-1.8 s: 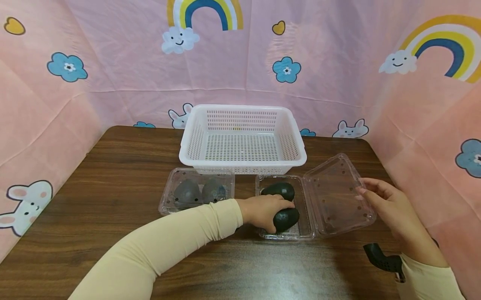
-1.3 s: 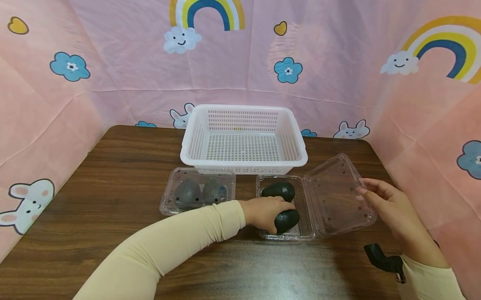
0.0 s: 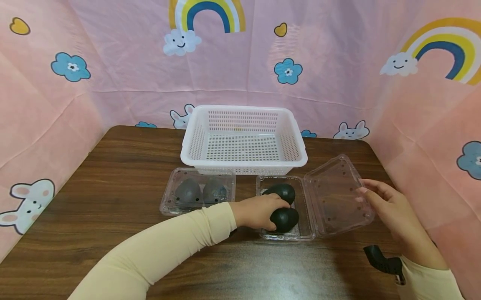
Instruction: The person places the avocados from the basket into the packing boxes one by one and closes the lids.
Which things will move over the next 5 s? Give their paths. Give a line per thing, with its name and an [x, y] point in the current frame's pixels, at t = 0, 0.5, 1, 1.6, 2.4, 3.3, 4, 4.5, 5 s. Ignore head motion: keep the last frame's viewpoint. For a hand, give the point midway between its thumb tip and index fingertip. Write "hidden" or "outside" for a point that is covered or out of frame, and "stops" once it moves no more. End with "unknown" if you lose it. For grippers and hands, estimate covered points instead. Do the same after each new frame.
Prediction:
dark green avocado: [284, 219] [281, 217] [281, 217] [281, 217] [281, 217] [285, 221] [288, 222] [290, 225] [292, 226]
left hand: [276, 217] [271, 200] [260, 180] [258, 178] [259, 178] [258, 180] [256, 188] [254, 190] [256, 197]
right hand: [352, 183] [354, 186] [356, 192] [356, 194] [354, 194] [352, 193] [352, 193] [350, 193] [346, 191]

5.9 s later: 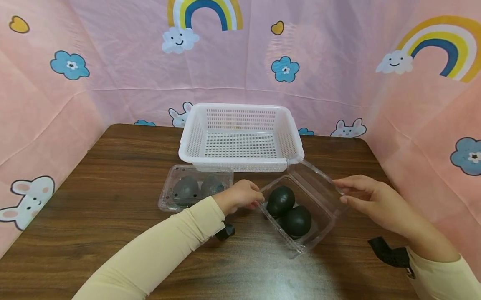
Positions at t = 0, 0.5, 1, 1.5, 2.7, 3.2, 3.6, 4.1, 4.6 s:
dark green avocado: [296, 222] [302, 218] [306, 215] [307, 214] [309, 210] stops
left hand: [255, 196] [257, 197] [259, 199] [260, 201] [259, 189] [265, 196] stops
right hand: [330, 190] [325, 196] [322, 200] [322, 206] [321, 213] [320, 217] [322, 214] [332, 211] [331, 215]

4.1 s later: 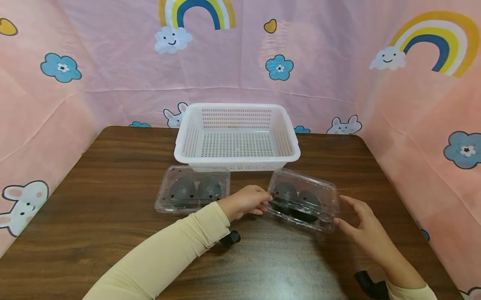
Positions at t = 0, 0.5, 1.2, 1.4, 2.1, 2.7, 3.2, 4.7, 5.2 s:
dark green avocado: [307, 207] [308, 206] [305, 204] [304, 204] [300, 200] [295, 197] [291, 195] [284, 193] [284, 192]
clear plastic clamshell box: [302, 200] [302, 201] [299, 199] [298, 199] [293, 196] [288, 193] [284, 191] [278, 190] [277, 189]
left hand: [263, 197] [262, 198] [260, 202] [260, 203] [256, 205] [252, 204] [249, 204] [244, 201] [243, 201]
right hand: [329, 208] [328, 212] [322, 213] [322, 211] [319, 205] [314, 202] [309, 198] [302, 196] [301, 196]

